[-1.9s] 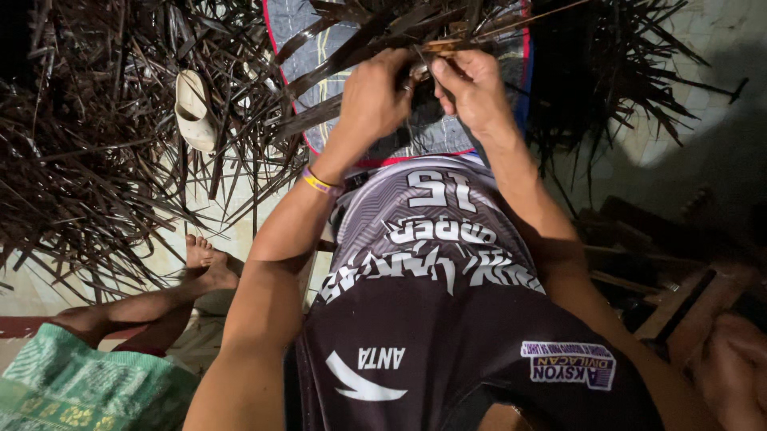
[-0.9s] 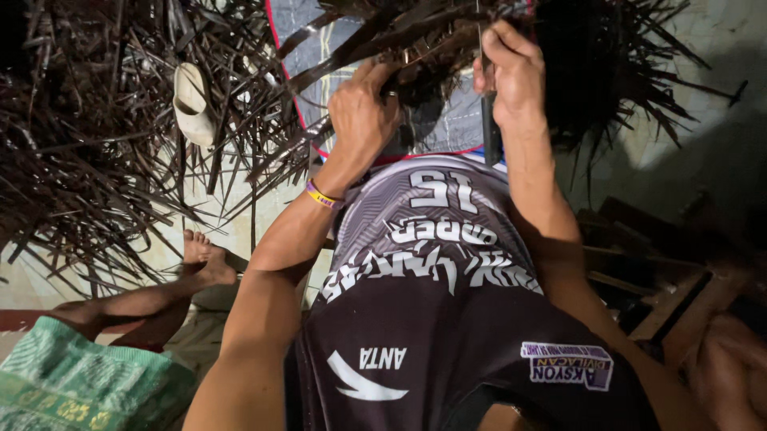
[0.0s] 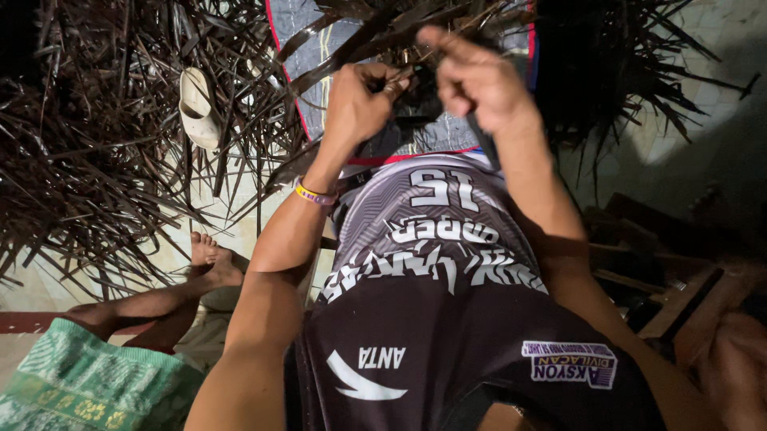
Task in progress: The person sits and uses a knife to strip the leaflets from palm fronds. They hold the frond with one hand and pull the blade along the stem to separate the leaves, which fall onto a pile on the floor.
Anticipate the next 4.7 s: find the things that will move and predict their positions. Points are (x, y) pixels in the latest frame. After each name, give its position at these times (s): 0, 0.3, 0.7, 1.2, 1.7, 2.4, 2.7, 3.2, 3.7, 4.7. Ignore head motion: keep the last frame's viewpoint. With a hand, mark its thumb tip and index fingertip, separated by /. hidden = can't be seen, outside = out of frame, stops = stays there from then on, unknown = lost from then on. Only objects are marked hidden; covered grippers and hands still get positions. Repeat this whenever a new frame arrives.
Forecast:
knife with black handle: (470, 114) (479, 96) (481, 99) (481, 98) (445, 105) (447, 110) (451, 111) (453, 107) (448, 111) (459, 104)
left hand: (408, 81)/(408, 83) (408, 88)/(407, 94) (403, 90)/(405, 95) (390, 84)/(385, 77) (407, 81)/(398, 78) (410, 88)/(406, 95) (414, 89)/(411, 95) (415, 75)/(418, 97) (414, 71)/(417, 86) (413, 80)/(416, 97)
right hand: (443, 69)/(424, 35) (467, 45)/(446, 30) (467, 50)/(448, 28) (479, 46)/(463, 38) (417, 82)/(420, 81) (419, 88)/(415, 73) (425, 87)/(426, 73) (428, 81)/(418, 78) (428, 83)/(420, 71) (444, 60)/(433, 33)

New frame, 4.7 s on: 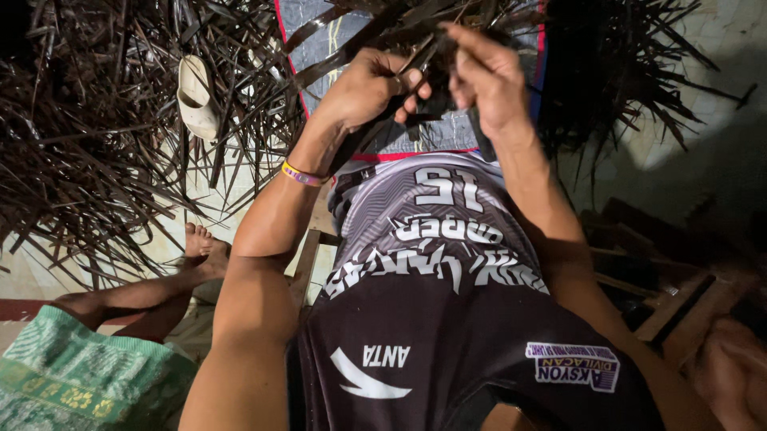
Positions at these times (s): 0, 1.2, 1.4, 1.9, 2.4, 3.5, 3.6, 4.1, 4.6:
knife with black handle: (469, 102) (444, 102) (444, 103) (445, 113) (448, 109) (488, 89) (480, 97) (491, 96) (464, 105)
dark brown palm frond: (422, 55) (411, 58) (411, 60) (414, 55) (419, 53) (420, 59) (421, 60) (421, 65) (432, 40)
left hand: (425, 76)/(427, 94) (397, 70)/(410, 70) (406, 68)/(400, 86) (392, 86)/(406, 44) (393, 91)/(406, 58) (390, 105)/(402, 71) (394, 102)/(401, 71) (404, 86)/(407, 74) (431, 50)/(414, 56)
right hand: (456, 57)/(446, 29) (422, 85)/(428, 78) (425, 78)/(432, 76) (422, 74)/(428, 71) (426, 63)/(425, 65) (481, 30)/(475, 14) (463, 46)/(461, 44) (492, 29)/(479, 17) (446, 63)/(444, 64)

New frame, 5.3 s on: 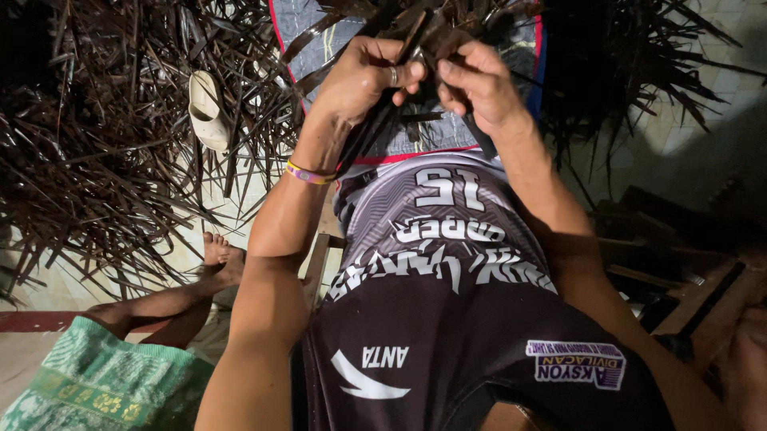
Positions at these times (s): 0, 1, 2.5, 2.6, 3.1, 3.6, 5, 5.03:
knife with black handle: (460, 105) (458, 102) (473, 95) (478, 90) (487, 86) (460, 92) (450, 99) (450, 99)
left hand: (426, 70)/(419, 82) (431, 78)/(430, 98) (419, 67)/(409, 80) (415, 72)/(405, 84) (400, 72)/(392, 89) (419, 56)/(412, 76) (403, 81)/(409, 54) (401, 85)/(408, 51)
right hand: (437, 67)/(436, 62) (433, 66)/(437, 80) (455, 44)/(441, 20) (464, 32)/(451, 10) (480, 23)/(477, 21) (435, 55)/(435, 49) (426, 54)/(427, 49) (426, 54)/(426, 52)

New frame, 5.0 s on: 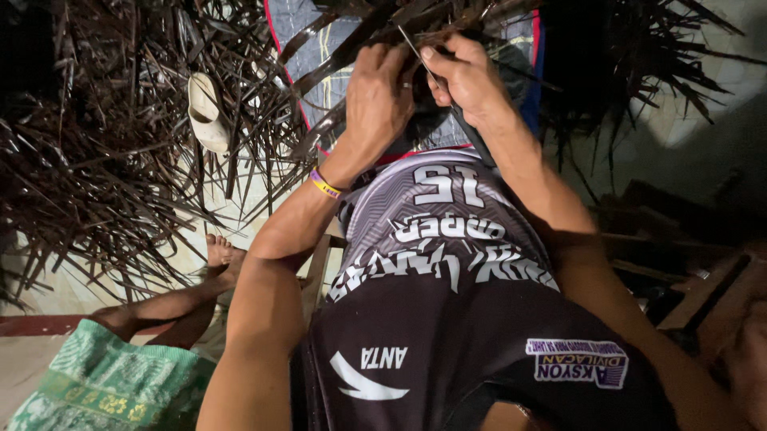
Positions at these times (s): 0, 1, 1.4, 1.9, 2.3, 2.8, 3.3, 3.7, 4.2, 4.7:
knife with black handle: (447, 97) (463, 99) (479, 89) (479, 92) (446, 86) (455, 98) (459, 98) (454, 96) (470, 87) (453, 98)
dark brown palm frond: (415, 46) (409, 49) (410, 55) (394, 52) (402, 45) (408, 39) (413, 38) (419, 43) (419, 45) (405, 36)
left hand: (397, 83)/(403, 50) (394, 67)/(398, 60) (398, 72)/(395, 64) (386, 64)/(381, 75) (404, 60)/(399, 65) (416, 52)/(401, 55) (420, 58)/(404, 47) (424, 58)/(410, 54) (421, 65)/(404, 70) (400, 48)/(389, 67)
right hand: (422, 52)/(422, 50) (438, 43)/(422, 33) (461, 25)/(447, 13) (459, 34)/(451, 15) (422, 55)/(421, 48) (426, 61)/(439, 54) (432, 63)/(447, 58) (429, 58)/(424, 53) (451, 46)/(458, 57) (430, 59)/(432, 58)

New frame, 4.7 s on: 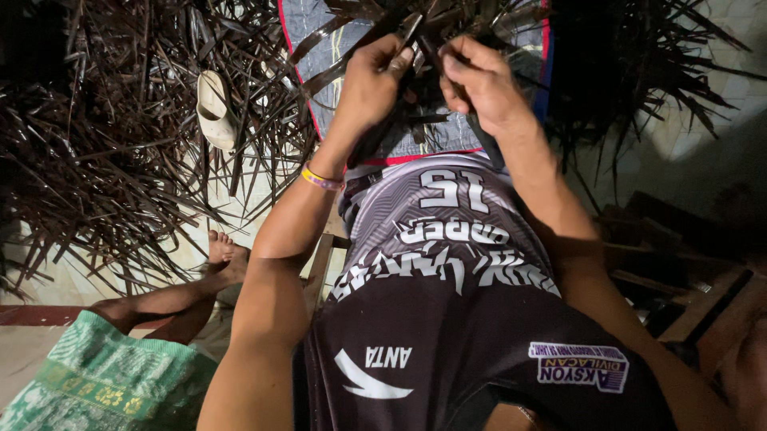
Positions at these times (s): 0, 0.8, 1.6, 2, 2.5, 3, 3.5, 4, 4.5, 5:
knife with black handle: (463, 103) (459, 108) (455, 108) (464, 102) (454, 104) (485, 94) (450, 99) (461, 101) (468, 99) (475, 108)
dark brown palm frond: (417, 41) (422, 48) (423, 47) (429, 44) (426, 43) (390, 27) (413, 42) (423, 39) (431, 42) (434, 40)
left hand: (412, 52)/(401, 71) (411, 81)/(413, 49) (398, 85)/(410, 54) (407, 78)/(414, 52) (401, 74)/(411, 50) (384, 33)/(386, 28) (413, 58)/(411, 43) (428, 49)/(411, 71) (432, 64)/(417, 89) (438, 56)/(425, 81)
right hand: (441, 64)/(443, 63) (431, 69)/(437, 72) (431, 58)/(436, 71) (443, 58)/(438, 49) (430, 63)/(416, 40) (480, 33)/(486, 35) (422, 63)/(425, 62) (437, 59)/(438, 52) (443, 63)/(451, 56) (451, 64)/(445, 57)

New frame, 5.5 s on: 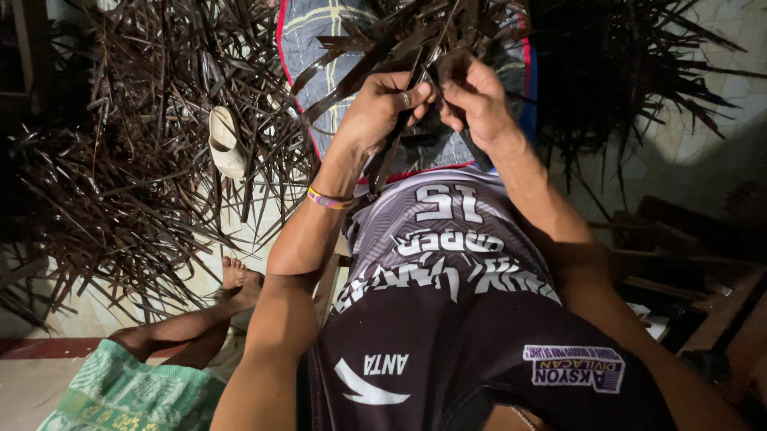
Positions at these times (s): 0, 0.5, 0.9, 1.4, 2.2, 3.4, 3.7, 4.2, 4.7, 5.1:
knife with black handle: (459, 120) (486, 92) (462, 101) (453, 111) (464, 111) (446, 118) (445, 119) (456, 115) (462, 111) (466, 112)
dark brown palm frond: (427, 65) (415, 74) (406, 67) (415, 71) (420, 70) (413, 66) (413, 66) (422, 68) (428, 68) (434, 68)
left hand: (432, 87)/(428, 104) (420, 99)/(422, 114) (408, 78)/(416, 93) (416, 77)/(416, 97) (419, 84)/(419, 101) (393, 110)/(405, 75) (402, 107)/(407, 76) (412, 88)/(417, 77) (413, 90)/(419, 78) (420, 94)/(427, 79)
right hand: (438, 82)/(445, 80) (479, 46)/(462, 23) (437, 79)/(447, 91) (424, 87)/(435, 86) (436, 83)/(446, 84) (423, 82)/(414, 71) (423, 80)/(415, 64) (432, 82)/(418, 57) (437, 86)/(423, 62) (445, 82)/(435, 62)

